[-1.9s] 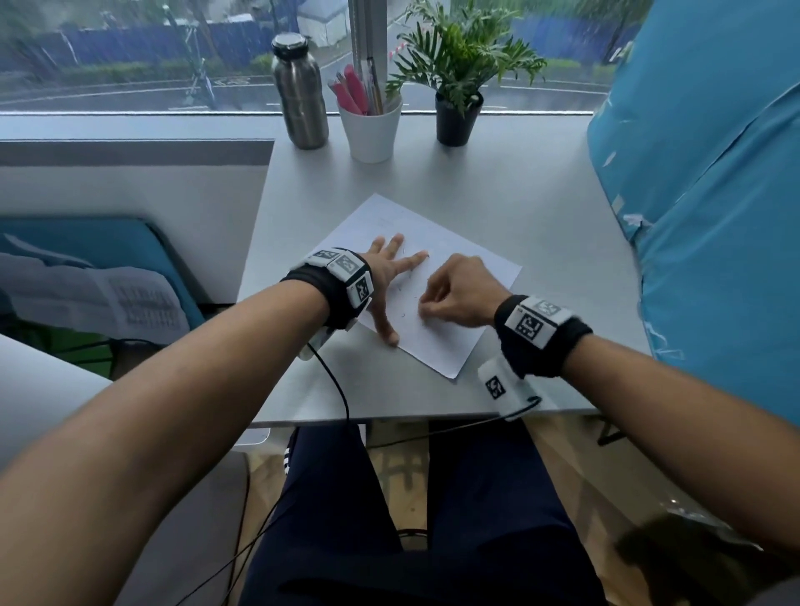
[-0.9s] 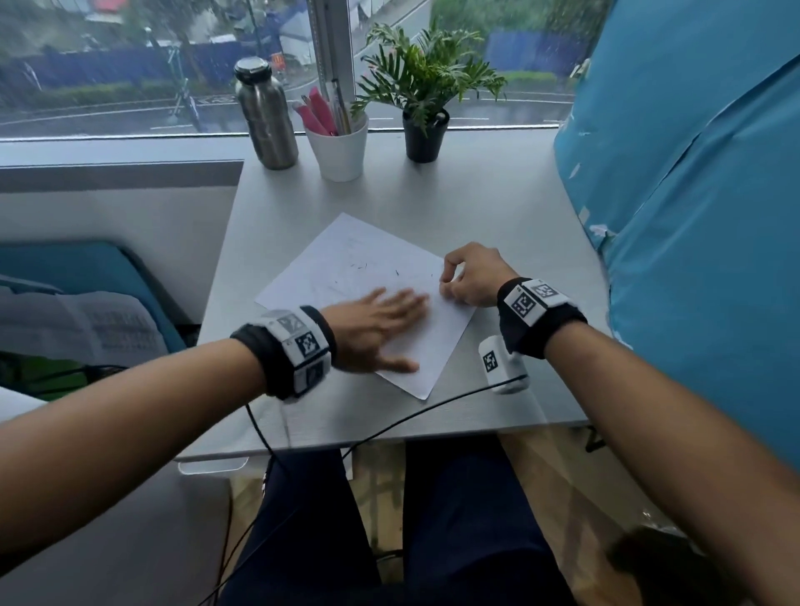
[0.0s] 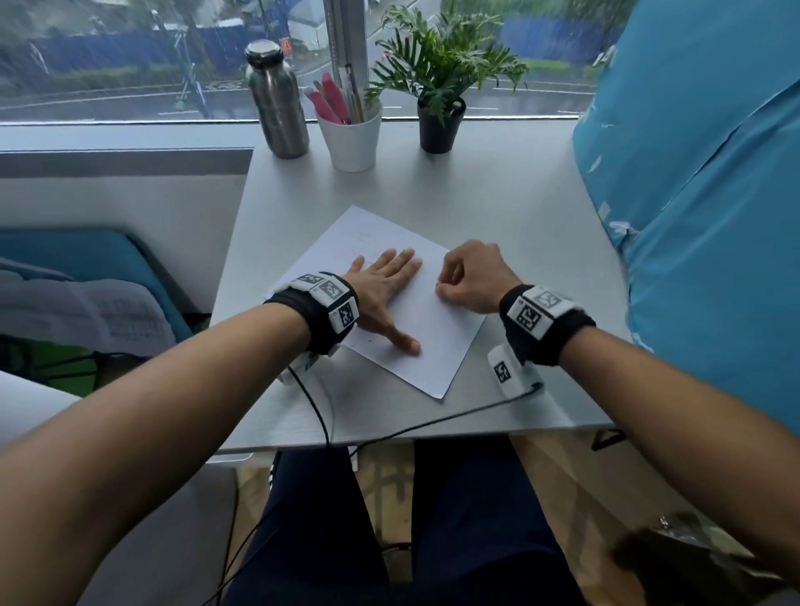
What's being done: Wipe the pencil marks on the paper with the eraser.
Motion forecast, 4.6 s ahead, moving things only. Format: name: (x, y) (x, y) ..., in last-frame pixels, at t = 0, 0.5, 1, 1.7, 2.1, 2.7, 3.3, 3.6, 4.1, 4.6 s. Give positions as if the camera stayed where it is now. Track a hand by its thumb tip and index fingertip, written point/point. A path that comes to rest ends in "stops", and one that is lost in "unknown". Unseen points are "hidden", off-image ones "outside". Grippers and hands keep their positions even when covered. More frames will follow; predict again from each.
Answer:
left hand: (418, 351)/(418, 258) (396, 306)/(377, 241) (424, 331)/(436, 277) (372, 351)/(381, 260) stops
right hand: (440, 289)/(443, 289) (451, 293)/(454, 294) (449, 295)/(450, 294) (391, 289)/(393, 287) (387, 294)/(387, 294) (392, 299)/(394, 297) (373, 324)/(378, 323) (370, 325)/(376, 321) (395, 265)/(400, 263) (368, 316)/(376, 314)

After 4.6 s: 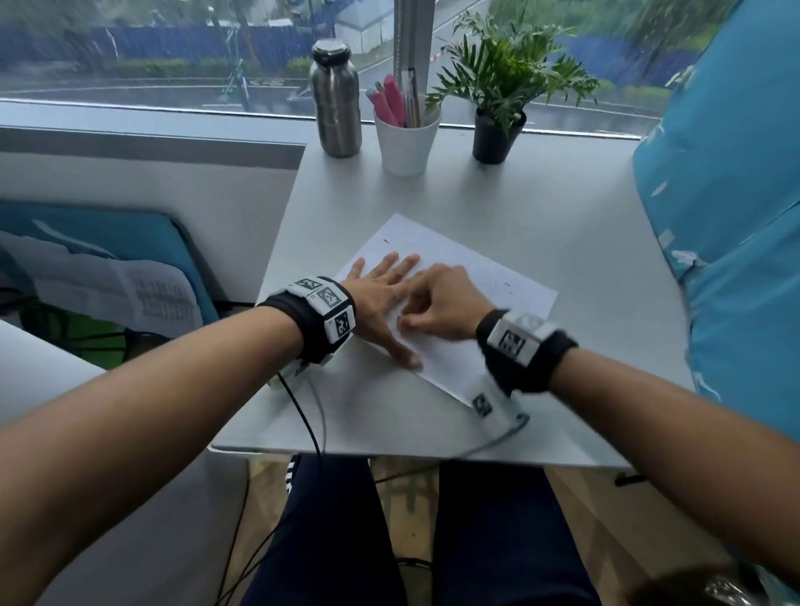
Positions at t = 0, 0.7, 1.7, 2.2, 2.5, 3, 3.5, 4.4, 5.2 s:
left hand: (414, 368)/(426, 267) (417, 368)/(423, 264) (459, 387)/(478, 317) (386, 354)/(411, 271) (390, 356)/(416, 269) (389, 360)/(412, 270) (388, 363)/(413, 270) stops
right hand: (412, 325)/(420, 324) (419, 300)/(424, 303) (486, 298)/(490, 294) (486, 302)/(491, 295) (421, 279)/(422, 275) (415, 294)/(416, 294) (406, 327)/(407, 325) (420, 300)/(424, 296) (483, 304)/(489, 301)

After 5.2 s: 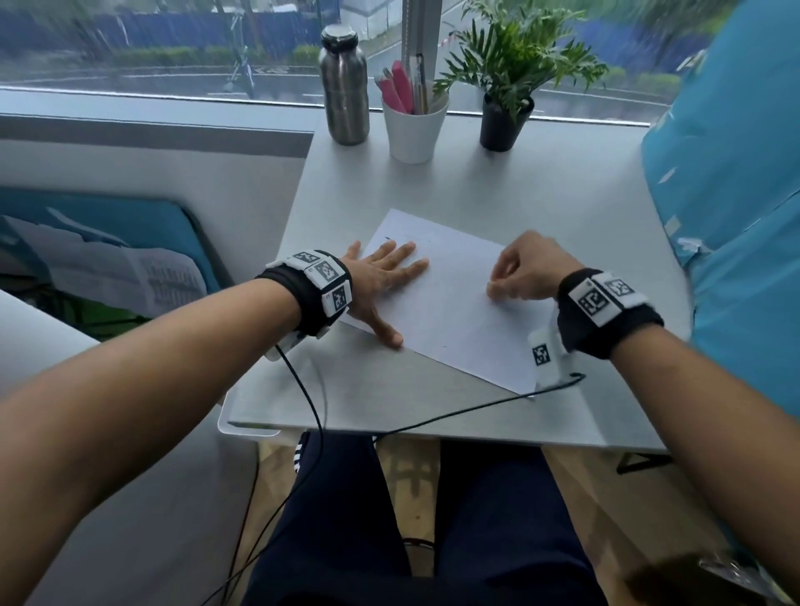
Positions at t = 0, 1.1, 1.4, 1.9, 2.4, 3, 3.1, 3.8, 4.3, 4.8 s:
left hand: (399, 346)/(425, 259) (421, 340)/(413, 274) (422, 349)/(438, 258) (423, 359)/(437, 256) (421, 362)/(438, 255) (419, 366)/(443, 260) stops
right hand: (488, 289)/(494, 286) (500, 269)/(496, 268) (458, 269)/(461, 269) (439, 275)/(443, 273) (415, 325)/(419, 325) (428, 303)/(432, 303) (420, 327)/(423, 326) (426, 316)/(429, 313) (442, 283)/(445, 281) (422, 330)/(426, 325)

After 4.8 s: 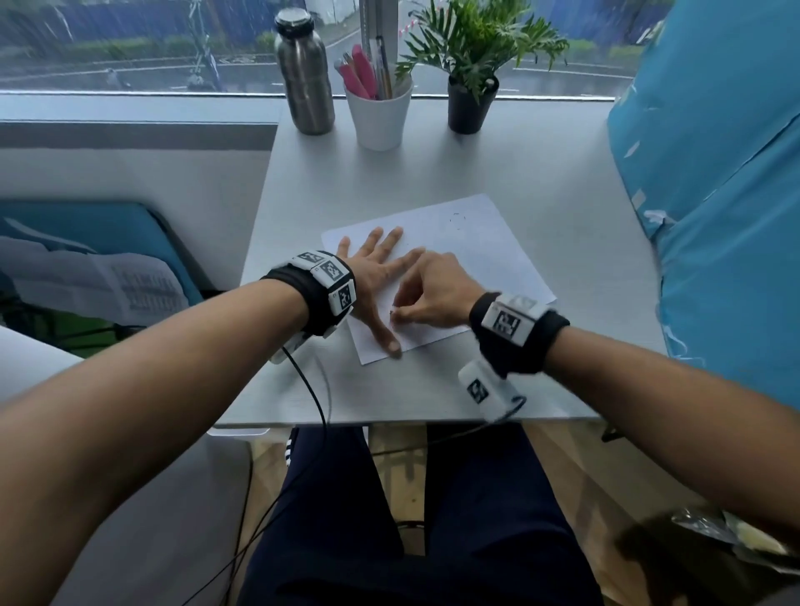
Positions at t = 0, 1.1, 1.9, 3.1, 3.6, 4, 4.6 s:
small white eraser: (392, 311) hidden hidden hidden (463, 276) stops
left hand: (398, 357)/(420, 246) (396, 358)/(425, 254) (399, 358)/(425, 251) (394, 358)/(426, 253) (435, 337)/(428, 262) (399, 306)/(380, 249) (382, 298)/(359, 238)
right hand: (398, 319)/(402, 313) (422, 281)/(427, 277) (415, 306)/(421, 310) (456, 282)/(460, 280) (463, 282)/(470, 279) stops

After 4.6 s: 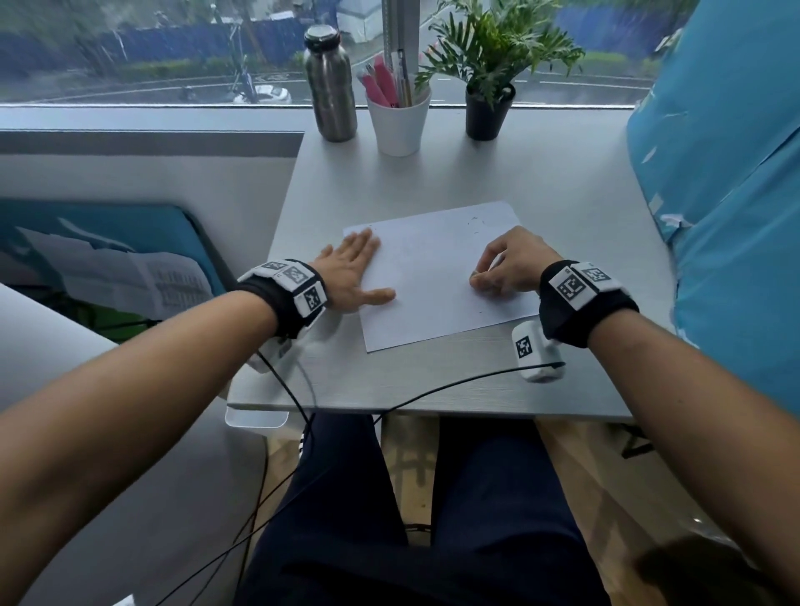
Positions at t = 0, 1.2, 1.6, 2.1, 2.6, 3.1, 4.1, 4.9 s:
small white eraser: (472, 276) (387, 298) (376, 323) (386, 311) hidden hidden hidden hidden
left hand: (395, 293)/(375, 237) (387, 357)/(393, 255) (388, 358)/(393, 254) (389, 359)/(393, 254) (387, 359)/(394, 255) (387, 362)/(392, 254) (396, 360)/(401, 255) (392, 336)/(400, 254)
right hand: (473, 282)/(479, 279) (386, 301)/(389, 296) (380, 320)/(382, 314) (386, 312)/(389, 305) (400, 287)/(403, 282) (376, 327)/(376, 323) (404, 322)/(409, 315) (442, 280)/(445, 275)

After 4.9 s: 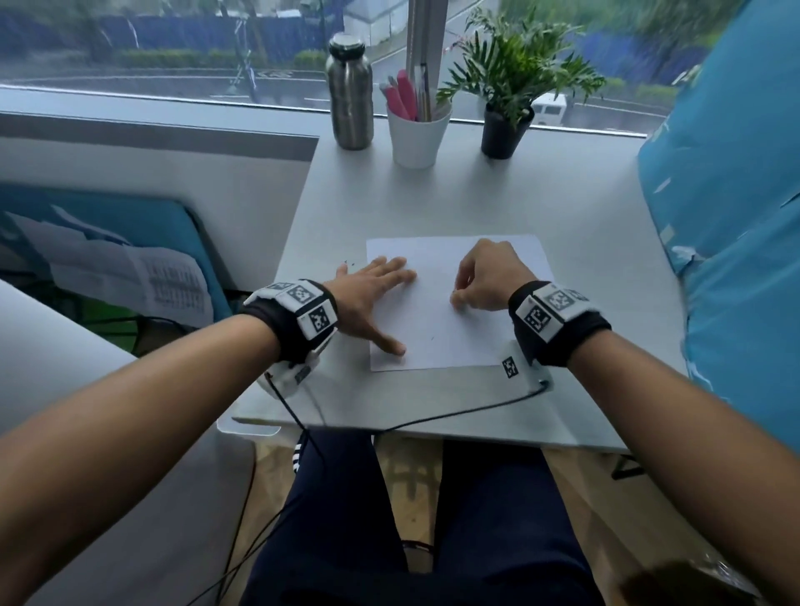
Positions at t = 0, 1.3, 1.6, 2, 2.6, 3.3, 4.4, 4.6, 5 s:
small white eraser: hidden (396, 328) (395, 303) (396, 315) hidden hidden (409, 265) (413, 304) (414, 300)
left hand: (405, 355)/(415, 270) (397, 361)/(391, 253) (397, 361)/(392, 253) (394, 361)/(390, 252) (402, 317)/(370, 250) (447, 430)/(461, 355) (413, 357)/(404, 244) stops
right hand: (457, 299)/(460, 295) (404, 328)/(405, 329) (400, 303)/(405, 302) (401, 312)/(404, 311) (466, 311)/(477, 313) (466, 310)/(476, 314) (411, 269)/(413, 265) (420, 308)/(419, 303) (422, 306)/(421, 301)

